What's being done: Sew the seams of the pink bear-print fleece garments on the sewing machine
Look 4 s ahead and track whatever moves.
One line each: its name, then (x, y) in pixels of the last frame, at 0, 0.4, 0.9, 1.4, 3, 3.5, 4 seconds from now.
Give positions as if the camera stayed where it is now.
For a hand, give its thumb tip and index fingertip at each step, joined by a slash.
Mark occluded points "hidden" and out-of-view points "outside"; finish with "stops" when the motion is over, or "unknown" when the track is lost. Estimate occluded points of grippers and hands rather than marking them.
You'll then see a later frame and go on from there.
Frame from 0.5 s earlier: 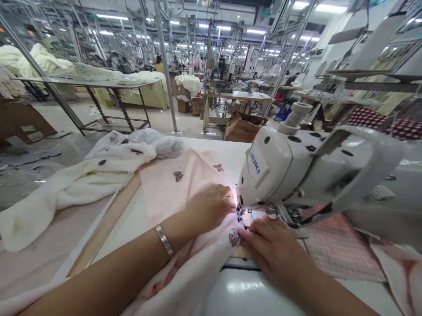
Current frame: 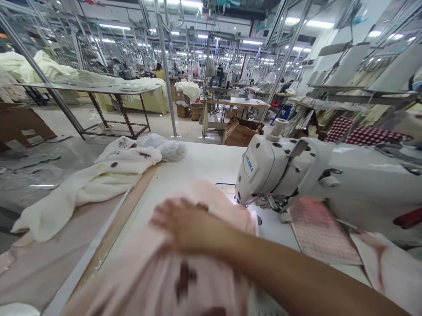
pink bear-print fleece garment: (181, 255) (157, 241) (151, 244) (157, 239) (154, 224) (159, 216) (176, 266)
left hand: (219, 261)/(227, 238) (150, 270)/(165, 234) (225, 228)/(221, 234) (240, 269)/(238, 250) (233, 236)/(241, 223) (228, 221)/(231, 212) (239, 308)/(244, 283)
right hand: (161, 247)/(155, 219) (249, 289)/(239, 260) (239, 276)/(232, 251) (253, 244)/(252, 238) (249, 208)/(251, 204) unknown

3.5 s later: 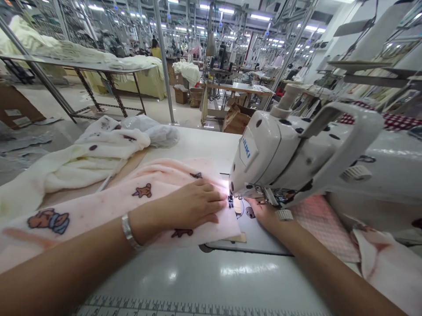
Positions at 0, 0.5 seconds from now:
pink bear-print fleece garment: (138, 206) (156, 261)
left hand: (219, 213)/(223, 203) (223, 310)/(231, 281)

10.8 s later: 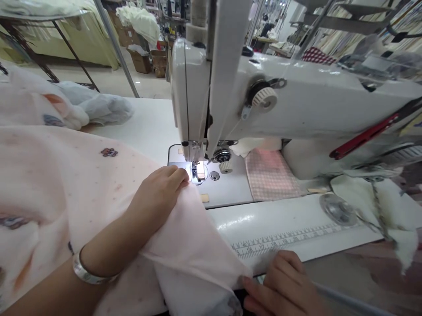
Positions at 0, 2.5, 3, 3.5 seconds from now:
pink bear-print fleece garment: (112, 211) (23, 207) (34, 211) (54, 195)
left hand: (183, 181)/(183, 187) (194, 211)/(194, 179) (196, 233)/(194, 199) (179, 180)/(181, 163)

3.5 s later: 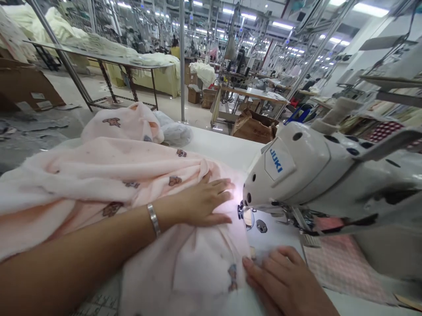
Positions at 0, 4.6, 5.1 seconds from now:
pink bear-print fleece garment: (132, 202) (112, 222) (132, 215)
left hand: (230, 221)/(231, 201) (253, 269)/(248, 230) (250, 254)/(250, 232)

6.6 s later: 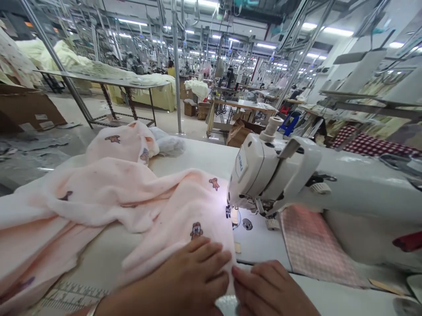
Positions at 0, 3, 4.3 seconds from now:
pink bear-print fleece garment: (129, 211) (90, 249) (120, 227)
left hand: (227, 315)/(229, 281) (212, 222)/(211, 224) (226, 265)/(226, 241)
right hand: (241, 300)/(234, 288) outside/(220, 313) (241, 230)/(236, 230)

